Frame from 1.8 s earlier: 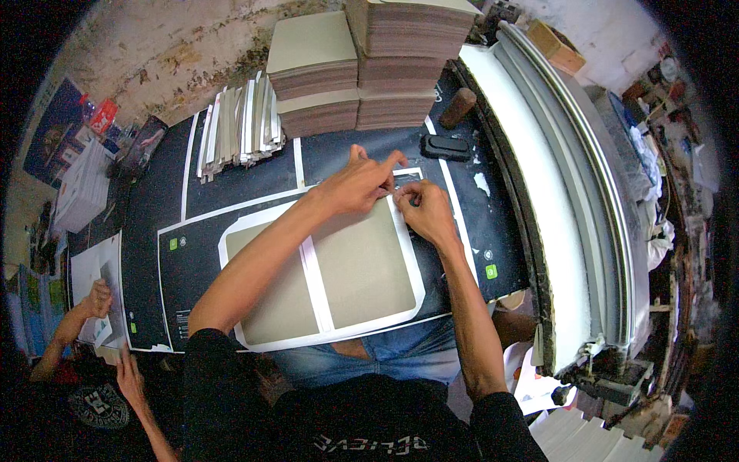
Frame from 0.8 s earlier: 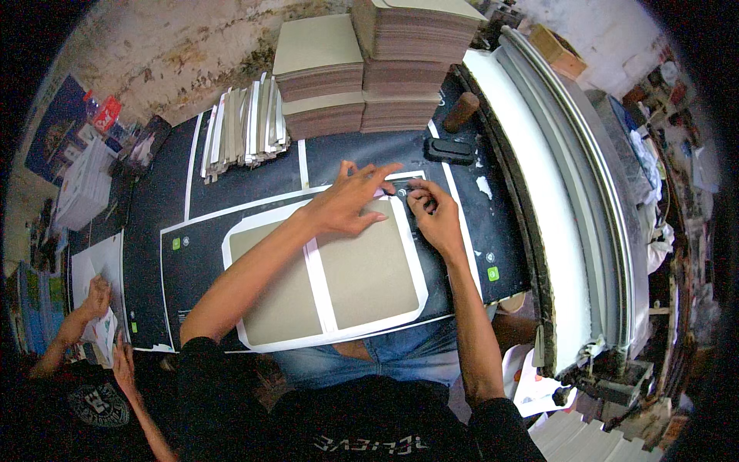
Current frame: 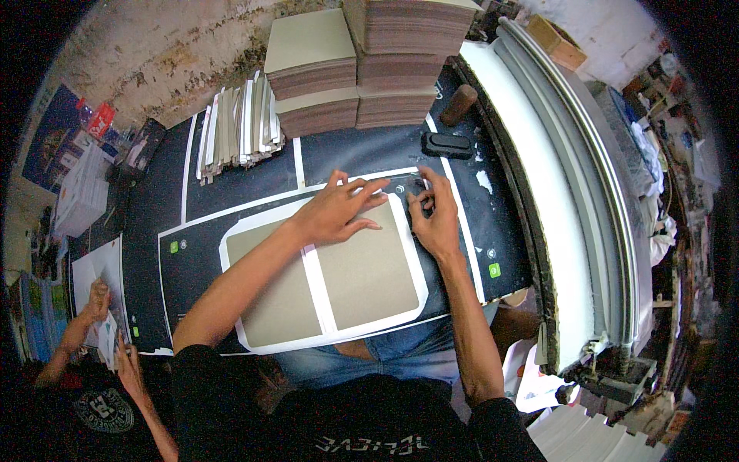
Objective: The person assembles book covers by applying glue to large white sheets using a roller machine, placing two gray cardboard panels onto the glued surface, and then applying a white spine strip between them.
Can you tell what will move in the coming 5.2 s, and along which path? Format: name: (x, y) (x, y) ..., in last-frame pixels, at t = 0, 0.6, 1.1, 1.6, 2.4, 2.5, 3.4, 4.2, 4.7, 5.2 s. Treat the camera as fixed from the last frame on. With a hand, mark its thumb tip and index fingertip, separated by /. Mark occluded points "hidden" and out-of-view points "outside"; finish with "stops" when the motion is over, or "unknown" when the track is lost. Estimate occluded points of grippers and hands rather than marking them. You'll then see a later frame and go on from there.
book cover with two gray panels and white border: (319, 276) (318, 275) (315, 269) (315, 272) (339, 271) stops
left hand: (376, 227)/(385, 192) (377, 224)/(367, 166) (375, 283)/(350, 230) (269, 250)/(230, 226) (270, 246)/(251, 228) (262, 243)/(247, 224) (254, 240)/(229, 219) (255, 246)/(225, 220) stops
right hand: (414, 200)/(421, 170) (384, 216)/(390, 168) (370, 222)/(385, 169) (308, 273)/(307, 220) (277, 238)/(270, 222) (269, 236)/(261, 221) (275, 241)/(263, 230) (274, 236)/(259, 226) stops

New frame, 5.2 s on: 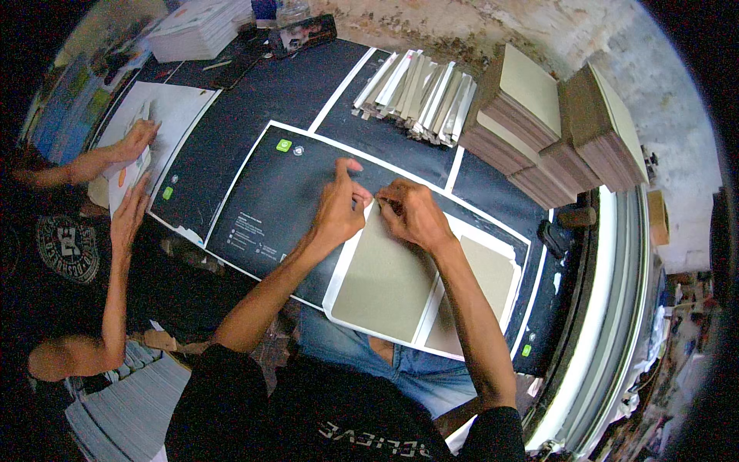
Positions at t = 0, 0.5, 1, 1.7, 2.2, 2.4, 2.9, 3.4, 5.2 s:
book cover with two gray panels and white border: (433, 280) (435, 281) (438, 279) (441, 283) (439, 279) (441, 281) (440, 286) (426, 286) (279, 198)
left hand: (359, 200)/(356, 168) (361, 201)/(353, 166) (362, 202)/(353, 163) (386, 246)/(378, 211) (393, 286)/(376, 257) (390, 282)/(377, 247) (392, 283)/(369, 266) (458, 294)/(455, 246) (507, 245)/(509, 232)
right hand: (388, 206)/(382, 197) (389, 225)/(385, 211) (397, 238)/(383, 214) (399, 224)/(410, 168) (379, 232)/(396, 178) (380, 229)/(399, 178) (379, 232)/(400, 180) (489, 237)/(516, 221) (524, 274)/(531, 272)

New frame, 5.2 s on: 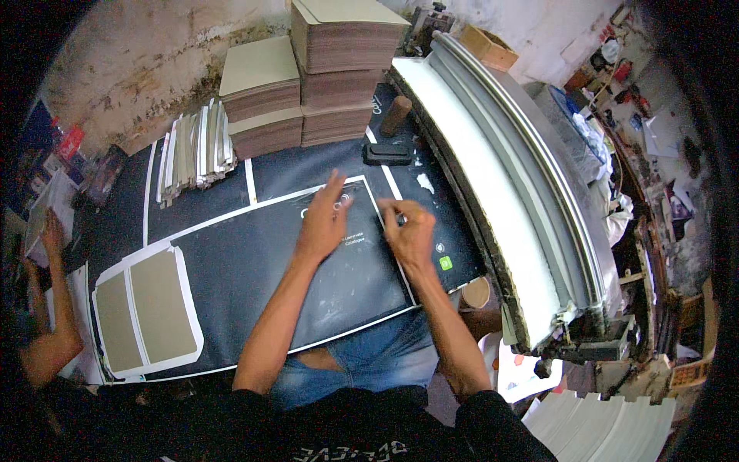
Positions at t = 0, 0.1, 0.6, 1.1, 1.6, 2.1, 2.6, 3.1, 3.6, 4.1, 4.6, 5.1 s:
left hand: (344, 197)/(341, 185) (321, 183)/(326, 191) (343, 198)/(333, 210) (345, 201)/(338, 213) (343, 197)/(340, 207) (355, 198)/(350, 173) (287, 181)/(291, 158) (304, 192)/(334, 164) (429, 363)/(430, 325) (331, 334)/(334, 320) (378, 256)/(379, 247) (370, 223)/(364, 239)
right hand: (384, 205)/(390, 197) (364, 206)/(371, 205) (383, 193)/(388, 210) (374, 197)/(375, 192) (429, 189)/(397, 178) (391, 186)/(390, 179) (292, 219)/(298, 187) (290, 236)/(293, 192) (338, 192)/(350, 179) (398, 219)/(417, 198) (418, 239)/(425, 231) (496, 363)/(514, 356)

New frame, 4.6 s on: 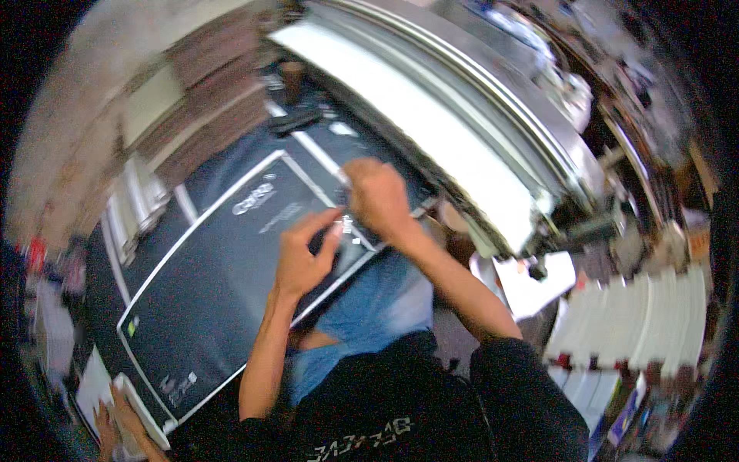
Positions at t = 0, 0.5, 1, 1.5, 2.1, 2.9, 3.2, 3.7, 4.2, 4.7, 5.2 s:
large white sheet with printed side: (535, 283) (533, 282) (535, 279) (545, 277) (642, 196) (488, 50) (493, 51) (484, 51) (487, 56) (489, 52) (490, 60)
left hand: (315, 219)/(315, 210) (295, 192)/(297, 210) (305, 193)/(306, 214) (316, 198)/(314, 217) (406, 144)/(397, 160) (397, 32)/(402, 63) (376, 82)/(363, 98) (418, 97)/(414, 62) (438, 93)/(438, 58) (445, 86)/(451, 69) (435, 88)/(443, 75)
right hand: (352, 186)/(357, 175) (499, 279)/(515, 265) (510, 284)/(512, 278) (534, 278)/(550, 274) (660, 191)/(666, 175) (459, 52)/(460, 44) (466, 56)/(477, 41) (461, 58)/(472, 44) (463, 63)/(467, 47) (462, 61)/(466, 46) (469, 41)/(459, 49)

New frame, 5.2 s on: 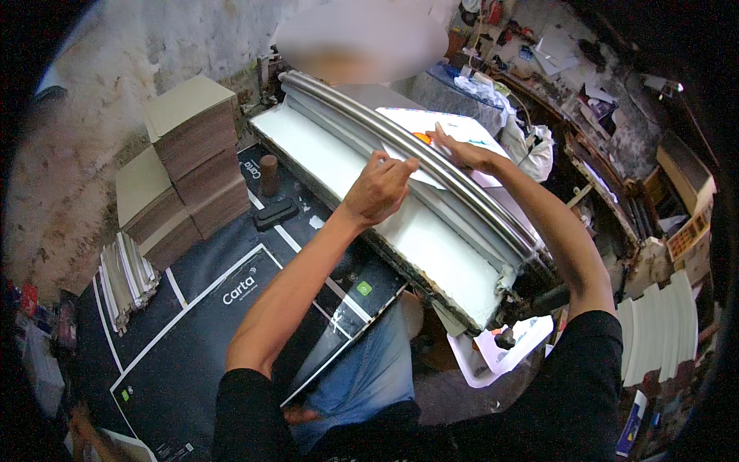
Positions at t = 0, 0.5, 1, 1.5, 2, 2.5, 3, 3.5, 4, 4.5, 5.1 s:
large white sheet with printed side: (445, 148) (361, 157) (229, 231) (249, 354) (229, 361) (223, 361) (219, 362) (226, 356) (223, 361) (237, 349) (241, 347)
left hand: (395, 182)/(401, 170) (337, 192)/(335, 160) (137, 330)/(68, 293) (173, 362)/(158, 344) (209, 407)/(190, 376) (210, 405)/(190, 372) (212, 408)/(188, 382) (227, 417)/(192, 396) (223, 419)/(188, 393) (268, 360)/(250, 312) (266, 359)/(248, 306)
right hand: (426, 127)/(418, 131) (450, 229)/(443, 176) (275, 265)/(246, 230) (255, 271)/(249, 262) (235, 329)/(216, 319) (261, 451)/(249, 431) (243, 427)/(231, 412) (197, 385)/(177, 366) (185, 362)/(166, 334) (289, 300)/(271, 268) (274, 287)/(263, 262)

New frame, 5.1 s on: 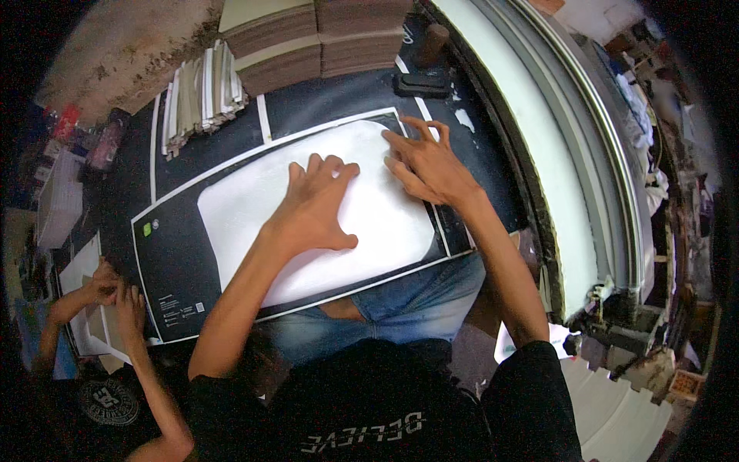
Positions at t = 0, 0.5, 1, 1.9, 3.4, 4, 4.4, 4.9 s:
gray cardboard panel: (263, 8) (263, 8) (263, 8) (234, 157) (260, 239) (261, 239) (264, 238) (270, 237)
left hand: (343, 239)/(351, 171) (341, 250)/(347, 172) (281, 284)/(269, 218) (205, 222)/(220, 201) (273, 285)/(223, 246) (274, 287)/(225, 245) (270, 257)/(222, 217) (296, 226)/(273, 189)
right hand: (392, 164)/(391, 132) (426, 294)/(429, 275) (306, 53)/(277, 2) (304, 215)/(272, 203) (308, 242)/(321, 235) stops

